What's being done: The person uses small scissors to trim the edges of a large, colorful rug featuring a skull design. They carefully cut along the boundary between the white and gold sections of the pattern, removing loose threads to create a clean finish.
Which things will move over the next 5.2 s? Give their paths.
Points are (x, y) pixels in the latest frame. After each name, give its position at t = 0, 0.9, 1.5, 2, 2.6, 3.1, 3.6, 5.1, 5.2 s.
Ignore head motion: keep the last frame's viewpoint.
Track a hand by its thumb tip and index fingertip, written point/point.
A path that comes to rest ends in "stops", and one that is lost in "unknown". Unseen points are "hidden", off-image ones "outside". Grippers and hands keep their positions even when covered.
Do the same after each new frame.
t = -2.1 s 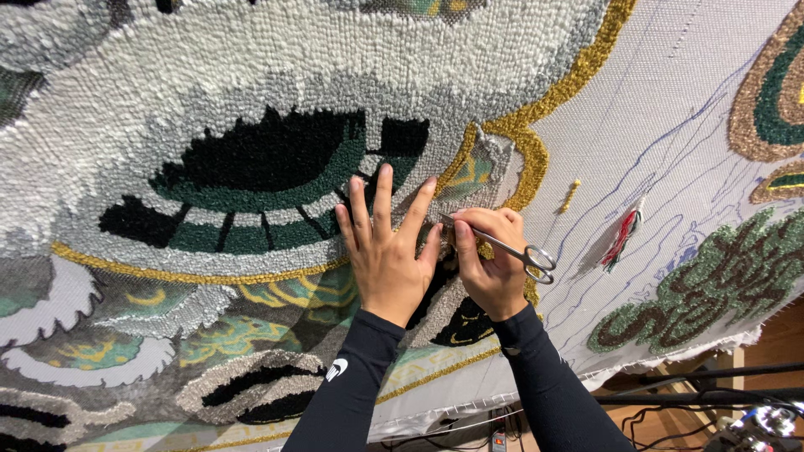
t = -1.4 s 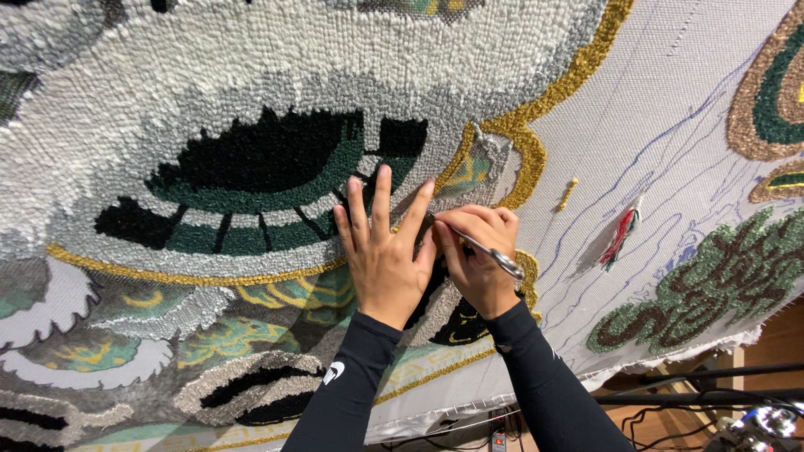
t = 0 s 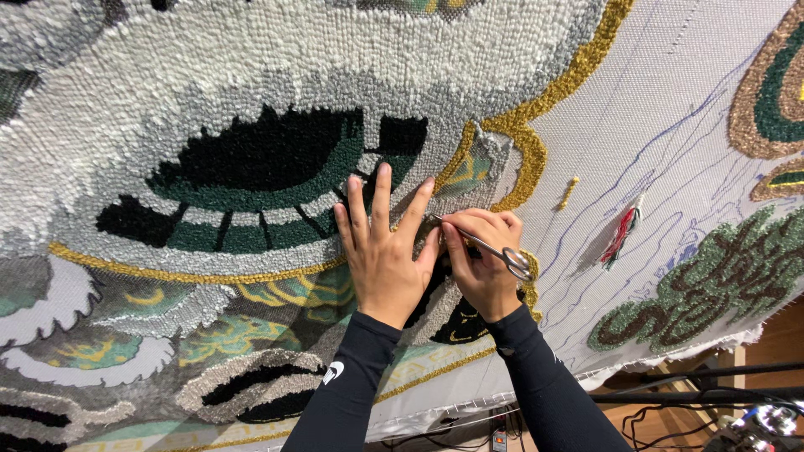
small silver scissors: (491, 249) (528, 248) (548, 257) (556, 251) (535, 254) (519, 253) (508, 254) (518, 254) (515, 255)
left hand: (438, 232)/(431, 184) (449, 238)/(427, 188) (448, 230)/(422, 189) (438, 223)/(417, 192) (458, 234)/(454, 189) stops
right hand: (445, 227)/(445, 219) (483, 232)/(479, 223) (507, 243)/(514, 231) (516, 247)/(517, 231) (496, 244)/(496, 229) (480, 244)/(482, 230) (472, 236)/(472, 222) (480, 239)/(481, 229) (477, 240)/(478, 228)

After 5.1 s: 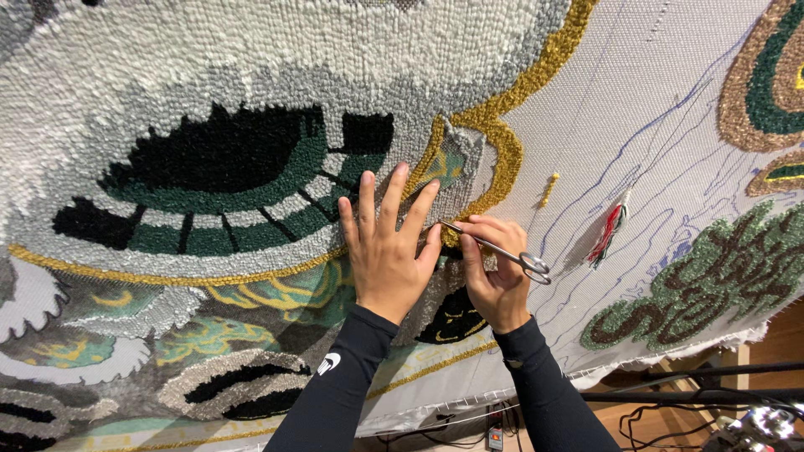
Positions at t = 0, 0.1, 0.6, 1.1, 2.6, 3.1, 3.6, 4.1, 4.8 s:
small silver scissors: (502, 252) (500, 253) (495, 256) (496, 250) (535, 245) (520, 238) (531, 240) (530, 239) (536, 244)
left hand: (437, 228)/(434, 185) (437, 227)/(434, 184) (437, 230)/(434, 185) (433, 227)/(434, 184) (442, 228)/(434, 185) (457, 229)/(460, 186) (453, 224)/(454, 176) stops
right hand: (463, 236)/(464, 226) (461, 237)/(462, 225) (454, 234)/(454, 220) (459, 234)/(458, 221) (494, 227)/(498, 216) (479, 218)/(483, 206) (488, 219)/(491, 208) stops

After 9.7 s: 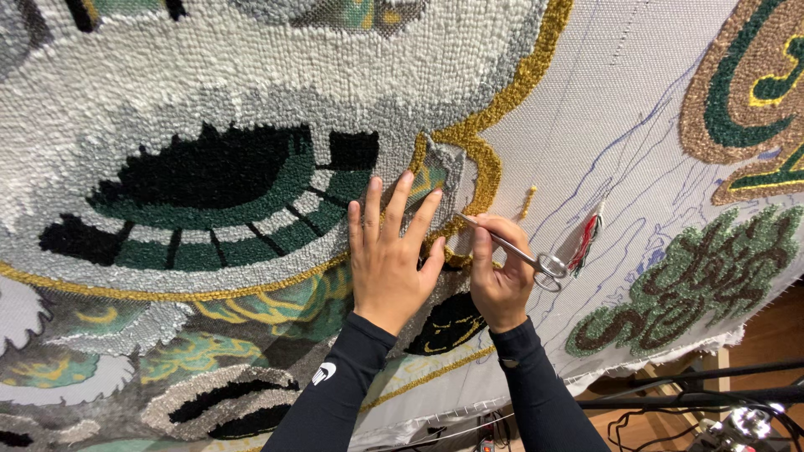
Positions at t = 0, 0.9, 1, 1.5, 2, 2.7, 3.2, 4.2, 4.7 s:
small silver scissors: (520, 254) (531, 253) (532, 248) (522, 234) (483, 187) (498, 199) (501, 200) (485, 227) (527, 246)
left hand: (438, 240)/(437, 192) (441, 242)/(437, 194) (442, 243)/(435, 194) (444, 246)/(439, 198) (445, 240)/(437, 201) (442, 242)/(435, 200) (441, 244)/(434, 201) (422, 244)/(427, 198) (426, 244)/(426, 197)
right hand: (479, 233)/(482, 222) (489, 233)/(492, 221) (491, 228)/(495, 216) (484, 215)/(488, 201) (465, 213)/(467, 209) (459, 209)/(468, 205) (461, 209)/(469, 201) (451, 254)/(456, 246) (498, 238)/(478, 236)

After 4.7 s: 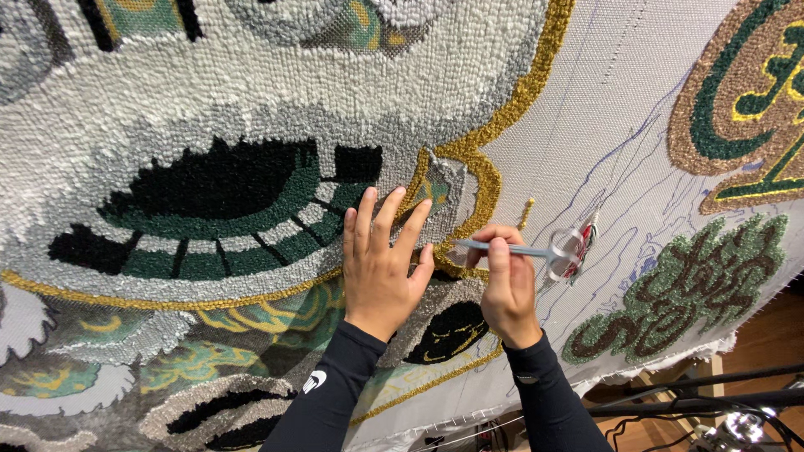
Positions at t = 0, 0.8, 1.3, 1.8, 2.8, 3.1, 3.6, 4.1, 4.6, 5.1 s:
small silver scissors: (525, 250) (497, 254) (480, 251) (494, 255) (496, 251) (496, 251) (496, 253) (489, 250) (510, 256) (513, 249)
right hand: (497, 241)/(477, 241) (468, 243)/(463, 231) (451, 236)/(451, 229) (465, 238)/(463, 229) (466, 233)/(461, 226) (466, 234)/(461, 227) (466, 236)/(463, 227) (460, 235)/(458, 228) (481, 239)/(477, 228) (482, 234)/(475, 226)

